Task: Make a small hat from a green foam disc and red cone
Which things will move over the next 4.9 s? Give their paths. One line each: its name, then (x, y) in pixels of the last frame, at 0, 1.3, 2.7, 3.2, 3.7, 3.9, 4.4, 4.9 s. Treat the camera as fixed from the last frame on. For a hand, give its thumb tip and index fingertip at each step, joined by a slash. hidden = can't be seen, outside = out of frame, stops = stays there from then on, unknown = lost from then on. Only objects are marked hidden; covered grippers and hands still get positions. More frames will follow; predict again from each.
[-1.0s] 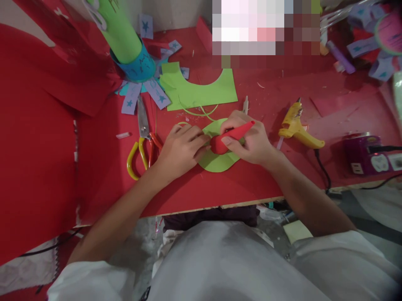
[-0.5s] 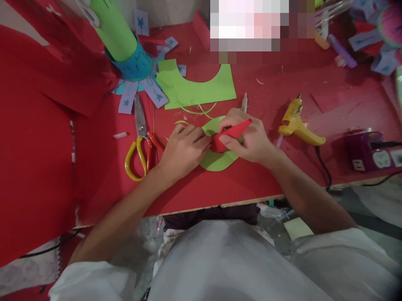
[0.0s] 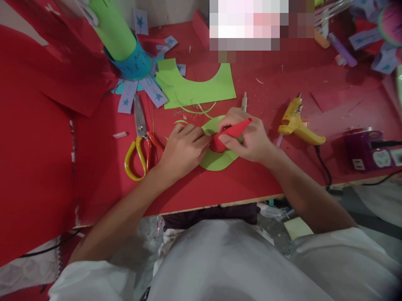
left hand: (209, 141)/(208, 142) (196, 137)/(202, 137) (194, 139)/(197, 142) (208, 144)/(208, 141) (203, 141)/(205, 143) (202, 141)/(204, 142) (201, 140)/(204, 141) (206, 140)/(206, 144)

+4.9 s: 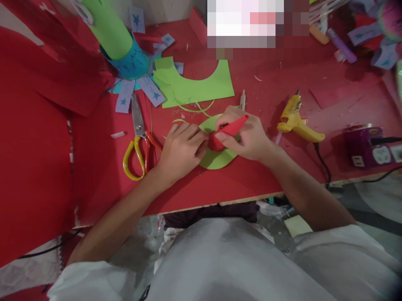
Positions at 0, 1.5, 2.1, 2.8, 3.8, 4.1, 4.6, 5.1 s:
left hand: (204, 139)/(205, 142) (218, 154)/(217, 126) (220, 154)/(216, 121) stops
right hand: (214, 136)/(218, 135) (215, 139)/(216, 136) (218, 148)/(211, 122) (228, 177)/(222, 154) (229, 165)/(226, 139) (228, 163)/(224, 137) (228, 158)/(222, 136) (225, 154)/(220, 133)

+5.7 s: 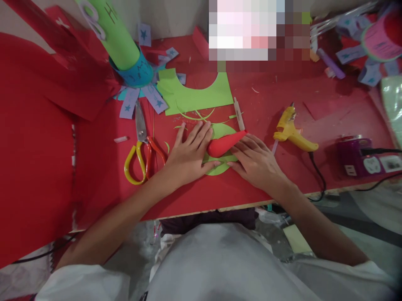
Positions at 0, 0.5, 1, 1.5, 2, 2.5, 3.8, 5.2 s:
left hand: (220, 161)/(216, 129) (212, 167)/(211, 137) (207, 174)/(208, 151) (206, 174)/(207, 156) (208, 180)/(212, 160) (208, 181)/(213, 163) (209, 176)/(211, 160) (207, 145)/(207, 143)
right hand: (226, 160)/(223, 144) (227, 159)/(222, 144) (227, 159)/(221, 143) (228, 171)/(222, 162) (228, 171)/(221, 162) (231, 165)/(223, 156) (229, 169)/(221, 158) (214, 151)/(212, 143)

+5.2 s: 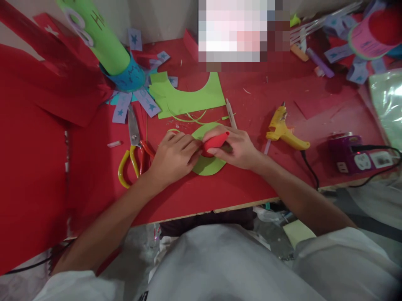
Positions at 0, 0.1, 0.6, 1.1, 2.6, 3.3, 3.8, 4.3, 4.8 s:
red foam cone: (215, 142) (215, 141) (214, 141) (217, 146) (233, 118) (196, 132) (201, 137) (200, 142) (200, 135)
green foam disc: (209, 156) (210, 155) (209, 155) (209, 155) (223, 142) (194, 122) (207, 139) (202, 139) (199, 127)
left hand: (200, 148)/(200, 146) (200, 147)/(200, 146) (199, 147)/(201, 146) (199, 146)/(200, 146) (172, 125)/(188, 117) (183, 136)/(175, 118) (201, 150)/(193, 144) (199, 146)/(189, 139) (194, 146)/(180, 118)
right hand: (205, 154)/(204, 146) (205, 153)/(206, 146) (205, 150)/(205, 144) (228, 156)/(205, 133) (250, 97)/(228, 102) (233, 104)/(223, 117) (210, 148)/(215, 141) (205, 148)/(211, 132) (209, 139)/(212, 130)

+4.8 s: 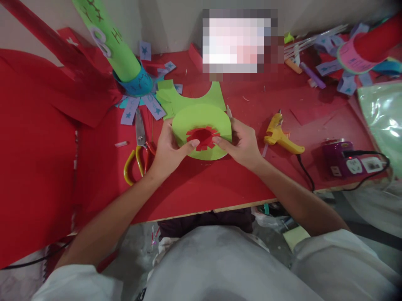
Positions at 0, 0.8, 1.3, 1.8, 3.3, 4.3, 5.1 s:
red foam cone: (202, 137) (203, 129) (201, 133) (201, 144) (199, 148) (203, 138) (203, 138)
green foam disc: (202, 130) (203, 122) (201, 126) (201, 140) (199, 144) (207, 158) (206, 159)
left hand: (197, 146)/(184, 121) (191, 138)/(185, 125) (193, 140)/(185, 125) (200, 145)/(193, 136) (191, 141)/(189, 143) (198, 153)/(200, 153) (195, 154)/(196, 157)
right hand: (211, 140)/(214, 133) (209, 142)/(212, 126) (208, 144)/(209, 126) (211, 141)/(213, 139) (205, 154)/(210, 142) (204, 169)/(206, 146) (214, 161)/(211, 163)

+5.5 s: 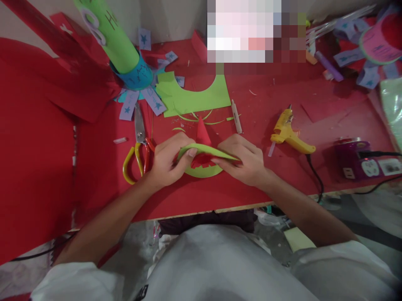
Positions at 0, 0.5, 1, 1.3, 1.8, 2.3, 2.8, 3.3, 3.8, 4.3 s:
red foam cone: (203, 139) (200, 151) (201, 151) (204, 152) (209, 141) (201, 141) (200, 142) (201, 144) (202, 147) (202, 147)
green foam disc: (205, 156) (201, 147) (202, 146) (203, 142) (209, 134) (201, 140) (202, 138) (203, 142) stops
left hand: (195, 151)/(197, 153) (190, 142)/(189, 142) (191, 142)/(190, 140) (197, 154)/(189, 138) (200, 150)/(197, 126) (190, 142)/(197, 136) (199, 143)/(196, 128) (201, 146)/(198, 136) stops
right hand: (211, 160)/(212, 155) (214, 151)/(215, 145) (215, 149)/(217, 148) (216, 146)/(218, 148) (224, 140)/(228, 139) (218, 139)/(227, 133) (214, 140)/(225, 145) (208, 149)/(213, 141) (206, 150)/(213, 139) (207, 149)/(216, 147)

